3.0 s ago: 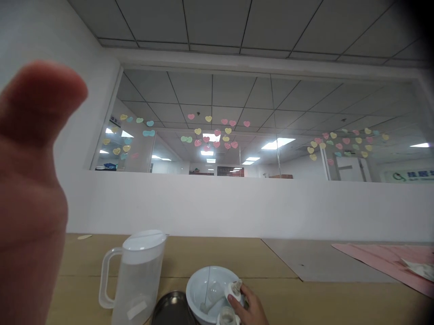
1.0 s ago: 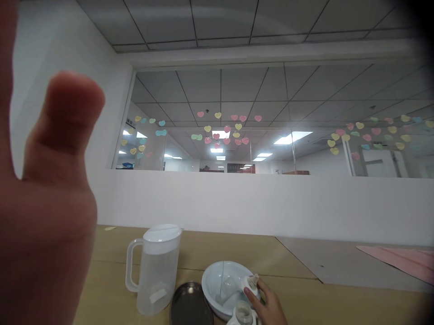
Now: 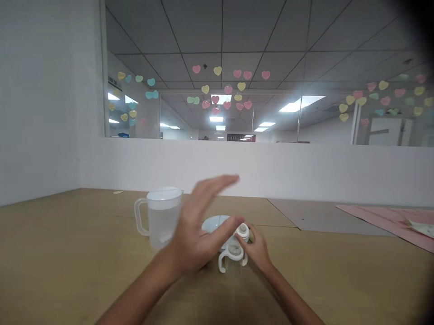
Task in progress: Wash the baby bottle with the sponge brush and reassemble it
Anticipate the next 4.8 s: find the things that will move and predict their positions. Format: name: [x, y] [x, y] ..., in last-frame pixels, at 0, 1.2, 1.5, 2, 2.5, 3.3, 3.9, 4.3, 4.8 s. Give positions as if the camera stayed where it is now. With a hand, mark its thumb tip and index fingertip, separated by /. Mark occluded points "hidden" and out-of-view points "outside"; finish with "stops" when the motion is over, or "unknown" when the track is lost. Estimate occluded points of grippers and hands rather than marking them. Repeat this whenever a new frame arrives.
white screw collar ring: [242, 233] [253, 222] [241, 233] [242, 237] [241, 239] [228, 239] stops
clear silicone nipple: [243, 228] [223, 207] hidden hidden hidden hidden hidden hidden hidden
translucent pitcher with white lid: [163, 217] [163, 217] [163, 217] [163, 217] [166, 215] [190, 215] [189, 214] [192, 213] [196, 215]
right hand: [239, 234]/[242, 224] [247, 229]/[253, 216] [237, 235]/[243, 228] [238, 237]/[241, 230] [239, 236]/[238, 234] [238, 248]/[234, 248] [239, 246]/[238, 250] [240, 245]/[239, 250] [237, 252]/[233, 240]

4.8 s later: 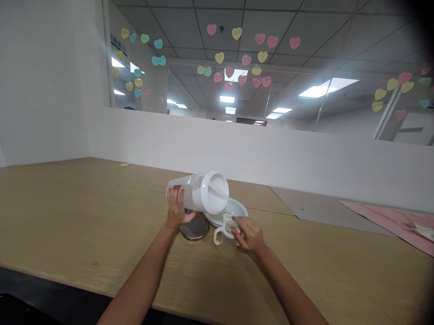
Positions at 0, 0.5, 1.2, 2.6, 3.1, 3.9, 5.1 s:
translucent pitcher with white lid: [198, 192] [205, 200] hidden [168, 191] stops
yellow sponge brush with green handle: hidden hidden hidden [250, 224] [251, 215] [267, 206] [234, 207]
left hand: [197, 209]/[184, 190] [201, 214]/[192, 196] unknown
right hand: [234, 230]/[231, 219] [234, 229]/[232, 220] [233, 228]/[231, 223] [252, 229]/[247, 224] [254, 224]/[252, 218] [266, 215]/[268, 210] [248, 217]/[238, 211]

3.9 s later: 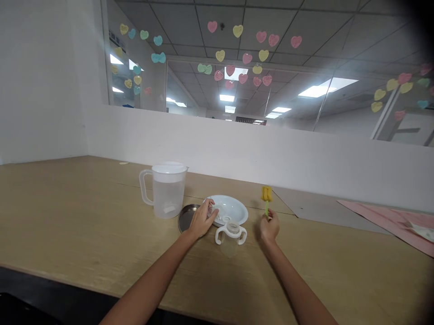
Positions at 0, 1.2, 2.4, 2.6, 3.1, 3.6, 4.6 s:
yellow sponge brush with green handle: [267, 205] [234, 207] [232, 207] [233, 206] [232, 208] [233, 210] [239, 211]
thin straw with white weight: [212, 208] [210, 202] [208, 200] [209, 201] [209, 202] [199, 202] hidden
left hand: [216, 210]/[215, 206] [214, 203]/[210, 198] [213, 201]/[212, 198] [213, 201]/[212, 199] [214, 202]/[211, 201] [200, 191]/[202, 189] [201, 204]/[202, 205]
right hand: [265, 214]/[267, 209] [248, 217]/[239, 210] [249, 216]/[240, 208] [250, 215]/[239, 207] [250, 215]/[238, 207] [251, 215]/[240, 208] [253, 214]/[245, 211]

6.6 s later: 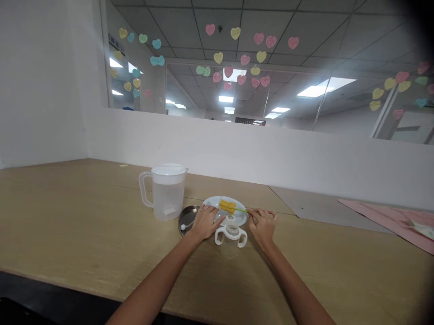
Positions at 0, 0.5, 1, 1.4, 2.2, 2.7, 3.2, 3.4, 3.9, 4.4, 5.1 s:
yellow sponge brush with green handle: [238, 209] [240, 207] [240, 206] [239, 212] [235, 212] [238, 209] [244, 205] [244, 205] [247, 204] [238, 213] [245, 204]
clear dome bottle cap: hidden [217, 213] [218, 210] [218, 209] [221, 209] [217, 205] [220, 214] [219, 216] [214, 202] [217, 210] [211, 207]
left hand: [225, 216]/[221, 213] [223, 216]/[220, 207] [222, 215]/[219, 203] [223, 215]/[221, 201] [223, 216]/[226, 204] [222, 213]/[224, 200] [224, 215]/[224, 215] [224, 216]/[223, 216] [213, 203]/[211, 201] [222, 212]/[222, 202] [217, 210]/[216, 199]
right hand: [253, 214]/[247, 211] [255, 213]/[249, 209] [257, 213]/[250, 209] [255, 220]/[246, 213] [253, 216]/[244, 211] [257, 212]/[249, 210] [260, 210]/[254, 208] [260, 210]/[254, 208] [262, 209]/[256, 207] [256, 215]/[248, 213] [258, 211]/[254, 209]

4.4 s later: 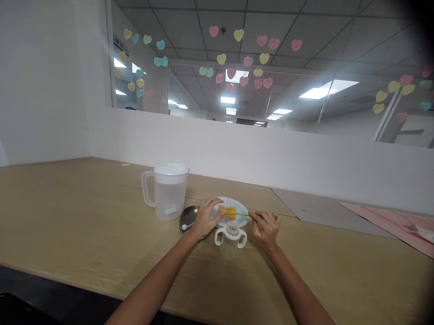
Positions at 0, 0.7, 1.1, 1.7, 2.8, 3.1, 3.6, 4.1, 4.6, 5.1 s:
clear silicone nipple: hidden hidden hidden hidden hidden [218, 212] [214, 207] [217, 206] [216, 206] [199, 205]
yellow sponge brush with green handle: [239, 214] [246, 205] [245, 206] [244, 205] [242, 210] [243, 208] [242, 207] [239, 210] [239, 210] [246, 206]
clear dome bottle cap: [218, 210] [213, 207] [206, 206] [195, 214] [190, 215] [190, 215] [190, 215] [190, 215] [190, 215] hidden
left hand: [223, 212]/[223, 202] [218, 210]/[217, 200] [209, 205]/[211, 200] [198, 212]/[199, 211] [221, 218]/[223, 222] [220, 214]/[223, 208] [215, 209]/[216, 205] [215, 209]/[219, 204] [214, 208]/[216, 204] [200, 208]/[198, 206]

